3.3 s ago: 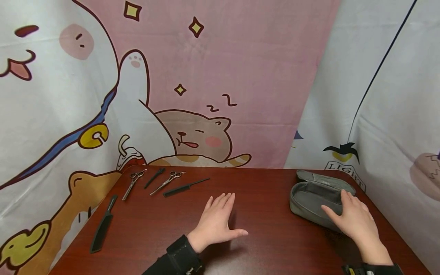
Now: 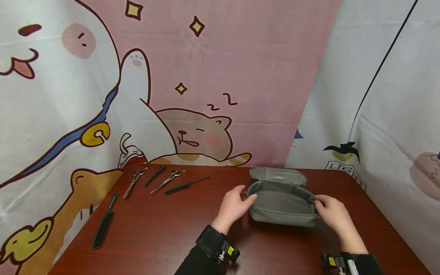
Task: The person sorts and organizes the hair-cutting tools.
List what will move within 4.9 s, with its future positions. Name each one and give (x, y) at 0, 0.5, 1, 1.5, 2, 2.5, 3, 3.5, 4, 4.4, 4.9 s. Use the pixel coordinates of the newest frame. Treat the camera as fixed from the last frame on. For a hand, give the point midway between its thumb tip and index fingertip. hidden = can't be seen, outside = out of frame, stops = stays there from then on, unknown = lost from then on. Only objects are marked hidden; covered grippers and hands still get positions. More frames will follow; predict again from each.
grey zippered case: (282, 199) (270, 200) (253, 200) (240, 202) (237, 205) (237, 207) (237, 207) (236, 207) (231, 205) stops
left hand: (253, 192) (242, 196) (226, 196) (214, 199) (212, 204) (212, 208) (213, 209) (213, 209) (208, 199) (196, 189) (183, 181)
right hand: (319, 200) (306, 200) (287, 201) (273, 204) (269, 209) (269, 212) (267, 213) (267, 213) (268, 211) (268, 203) (265, 202)

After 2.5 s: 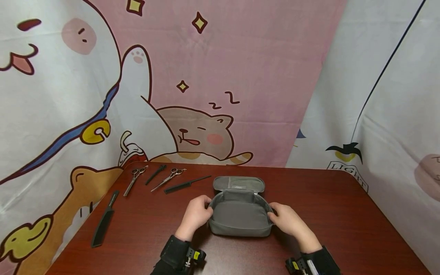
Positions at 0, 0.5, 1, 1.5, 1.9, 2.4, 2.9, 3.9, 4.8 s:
left hand: (213, 208) (213, 208) (213, 208) (209, 199) (197, 188) (184, 180) (176, 179) (164, 184) (158, 187)
right hand: (270, 212) (269, 213) (268, 213) (269, 211) (270, 204) (266, 202) (259, 202) (243, 202) (230, 207)

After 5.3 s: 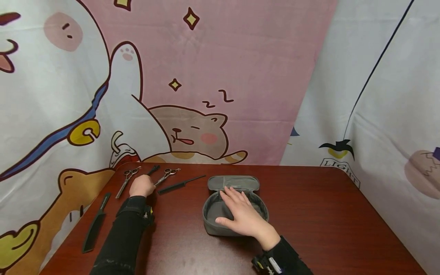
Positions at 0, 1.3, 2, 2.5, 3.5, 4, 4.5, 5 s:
silver hair-cutting scissors: (164, 177) (188, 173) (214, 179) (225, 183) (237, 184) (234, 192) (228, 192) (225, 192)
left hand: (153, 189) (174, 180) (201, 184) (211, 187) (216, 187) (214, 180) (218, 175) (223, 182)

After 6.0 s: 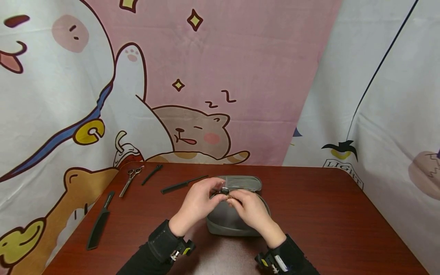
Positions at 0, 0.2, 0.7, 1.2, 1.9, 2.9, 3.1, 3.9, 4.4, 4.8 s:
grey zippered case: (230, 211) (230, 211) (230, 211) (230, 211) (230, 211) (230, 211) (230, 211) (230, 211) (230, 211) (237, 204)
silver hair-cutting scissors: (226, 193) (226, 193) (226, 196) (224, 196) (226, 198) (209, 190) (208, 189) (203, 180) stops
left hand: (228, 192) (228, 193) (227, 196) (224, 194) (214, 190) (194, 188) (193, 187) (189, 180) stops
right hand: (229, 202) (229, 203) (229, 205) (228, 201) (239, 191) (259, 182) (263, 180) (266, 175) (266, 179) (262, 183)

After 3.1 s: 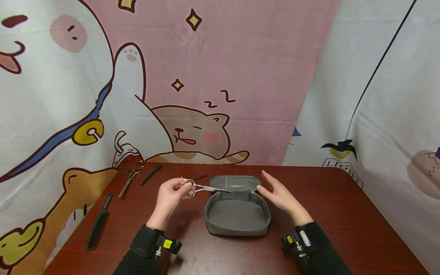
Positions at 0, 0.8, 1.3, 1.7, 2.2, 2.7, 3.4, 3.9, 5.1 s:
grey zippered case: (237, 206) (237, 206) (237, 206) (236, 205) (237, 202) (236, 198) (236, 196) stops
silver hair-cutting scissors: (208, 189) (202, 180) (202, 179) (201, 180) (201, 181) (200, 175) (200, 172) (204, 170) (210, 170)
left hand: (192, 187) (188, 180) (188, 179) (187, 180) (187, 181) (186, 179) (185, 176) (190, 174) (197, 171)

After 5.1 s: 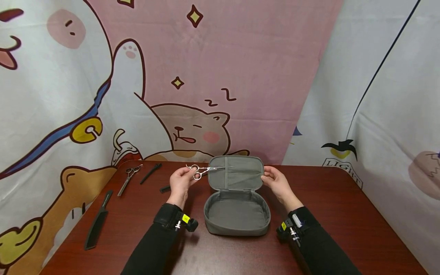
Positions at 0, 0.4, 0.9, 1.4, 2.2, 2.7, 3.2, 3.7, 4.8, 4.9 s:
silver hair-cutting scissors: (210, 169) (215, 168) (220, 168) (223, 167) (228, 169) (233, 169) stops
left hand: (197, 171) (201, 169) (205, 169) (208, 167) (212, 165) (218, 166) stops

